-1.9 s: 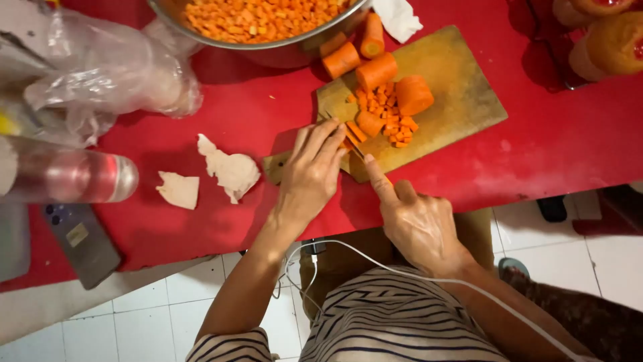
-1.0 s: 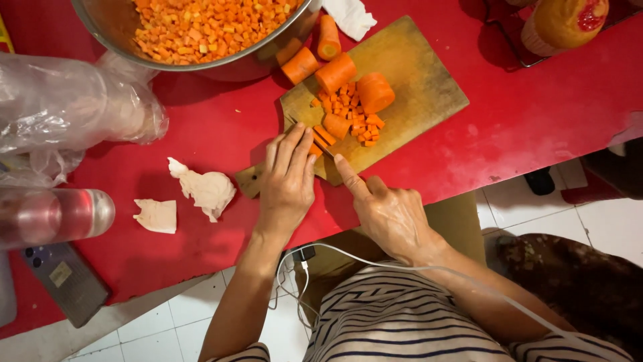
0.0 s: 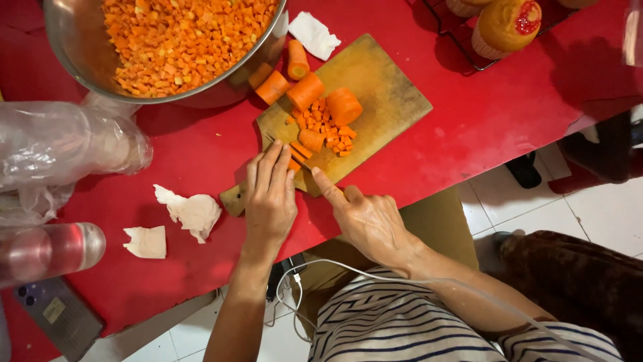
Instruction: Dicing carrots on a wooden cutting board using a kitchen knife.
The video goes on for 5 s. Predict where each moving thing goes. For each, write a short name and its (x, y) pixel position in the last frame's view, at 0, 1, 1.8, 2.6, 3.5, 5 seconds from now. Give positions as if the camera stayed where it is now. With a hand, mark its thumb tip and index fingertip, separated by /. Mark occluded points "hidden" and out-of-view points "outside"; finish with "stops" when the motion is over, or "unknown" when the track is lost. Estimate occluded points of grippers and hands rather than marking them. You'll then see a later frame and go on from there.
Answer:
left hand: (290, 168)/(289, 146) (289, 168)/(286, 146) (289, 169)/(285, 146) (289, 170)/(286, 148) (283, 169)/(275, 147) (280, 169)/(283, 146)
right hand: (343, 206)/(314, 169) (337, 199)/(315, 167) (343, 192)/(319, 162) (341, 191)/(319, 164) (341, 199)/(319, 172) (355, 220)/(320, 182)

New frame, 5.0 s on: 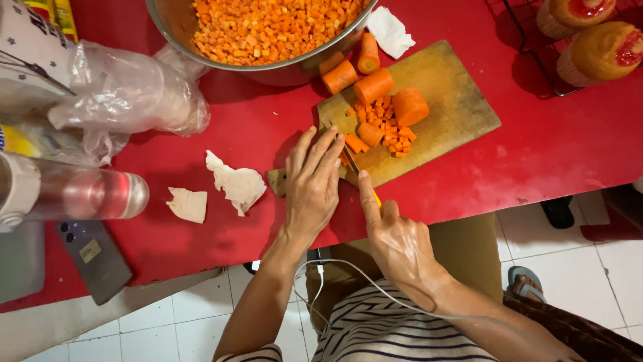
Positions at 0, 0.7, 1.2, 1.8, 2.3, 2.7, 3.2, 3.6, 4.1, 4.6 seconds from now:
kitchen knife with yellow handle: (353, 164) (352, 164) (356, 160) (368, 149) (366, 146) (366, 144) (365, 144) (365, 143) (363, 152) (364, 154)
left hand: (334, 159)/(342, 137) (335, 161)/(342, 139) (338, 159)/(341, 151) (341, 162)/(354, 146) (345, 172)/(342, 153) (349, 167)/(344, 148) (359, 163)/(345, 139) (355, 162)/(346, 144) (352, 162)/(348, 142) (355, 161)/(355, 132)
right hand: (394, 224)/(368, 179) (382, 222)/(363, 179) (388, 206)/(371, 167) (395, 192)/(384, 164) (395, 194)/(379, 164) (401, 192)/(382, 162) (402, 192)/(380, 163) (400, 196)/(380, 161) (399, 209)/(379, 170) (402, 202)/(379, 168)

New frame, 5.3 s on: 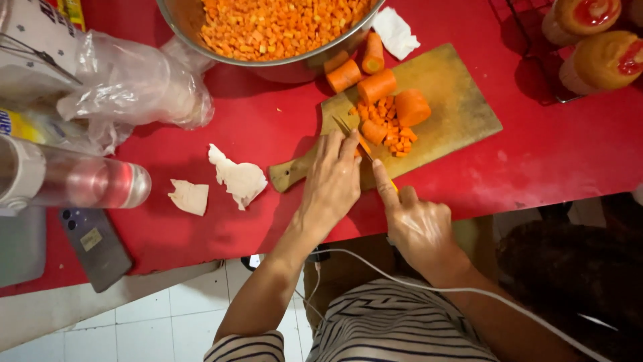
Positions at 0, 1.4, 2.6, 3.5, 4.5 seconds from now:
left hand: (356, 159)/(357, 133) (359, 159)/(352, 142) (359, 159)/(354, 155) (358, 158)/(350, 147) (355, 161)/(351, 135)

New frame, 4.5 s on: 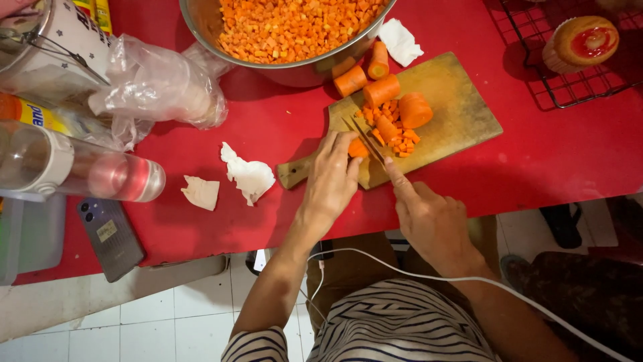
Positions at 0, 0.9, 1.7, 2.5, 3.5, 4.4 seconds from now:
left hand: (360, 159)/(357, 134) (359, 158)/(354, 138) (359, 156)/(356, 132) (359, 159)/(358, 141) (361, 156)/(357, 156) (354, 153)/(352, 140)
right hand: (404, 195)/(385, 164) (398, 200)/(379, 166) (399, 201)/(380, 167) (405, 208)/(380, 170) (403, 202)/(381, 171) (403, 196)/(385, 170)

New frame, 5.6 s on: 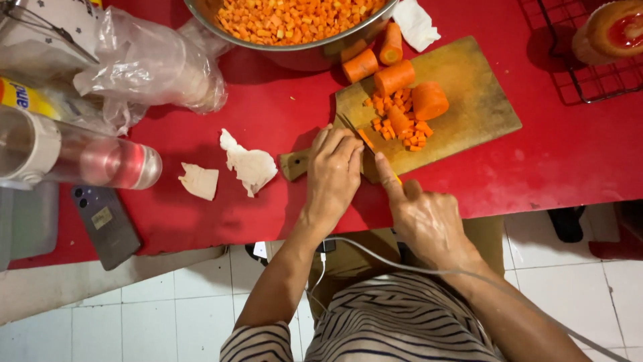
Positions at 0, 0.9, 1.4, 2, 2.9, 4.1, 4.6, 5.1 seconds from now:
kitchen knife with yellow handle: (370, 147) (388, 135) (386, 137) (388, 141) (389, 149) (379, 145) (380, 141) (377, 140)
left hand: (363, 144)/(361, 146) (359, 146)/(359, 149) (356, 152)/(365, 137) (351, 160)/(353, 162) (318, 173)/(326, 170) (340, 148)/(342, 139) (364, 150)/(365, 143) (363, 148)/(365, 132)
right hand: (407, 203)/(384, 159) (415, 180)/(402, 151) (417, 183)/(403, 156) (418, 188)/(404, 159) (414, 191)/(402, 164) (409, 189)/(394, 159) (409, 189)/(391, 154) (406, 188)/(387, 151)

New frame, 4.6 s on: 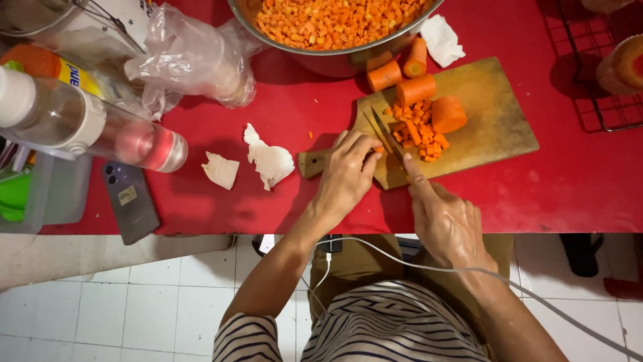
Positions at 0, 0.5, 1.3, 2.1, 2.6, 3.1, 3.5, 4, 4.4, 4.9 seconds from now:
kitchen knife with yellow handle: (395, 146) (392, 145) (394, 171) (402, 140) (397, 146) (399, 155) (395, 143) (396, 150) (404, 159) (399, 159)
small split carrot chunk: (413, 132) (413, 132) hidden (380, 138) (387, 147) (393, 145) (387, 151) stops
left hand: (379, 154)/(381, 147) (377, 151)/(382, 136) (407, 138)/(419, 133) (378, 147)/(379, 127) (385, 151)/(384, 142) (371, 155)/(385, 143) (373, 156)/(382, 150) (377, 155)/(381, 153) (377, 153)/(379, 157) (378, 156)/(382, 152)
right hand: (419, 195)/(404, 160) (415, 193)/(401, 156) (408, 195)/(395, 172) (430, 192)/(414, 158) (426, 206)/(412, 164) (425, 224)/(410, 168) (420, 207)/(404, 154) (428, 217)/(407, 164) (436, 217)/(420, 174) (432, 222)/(412, 172)

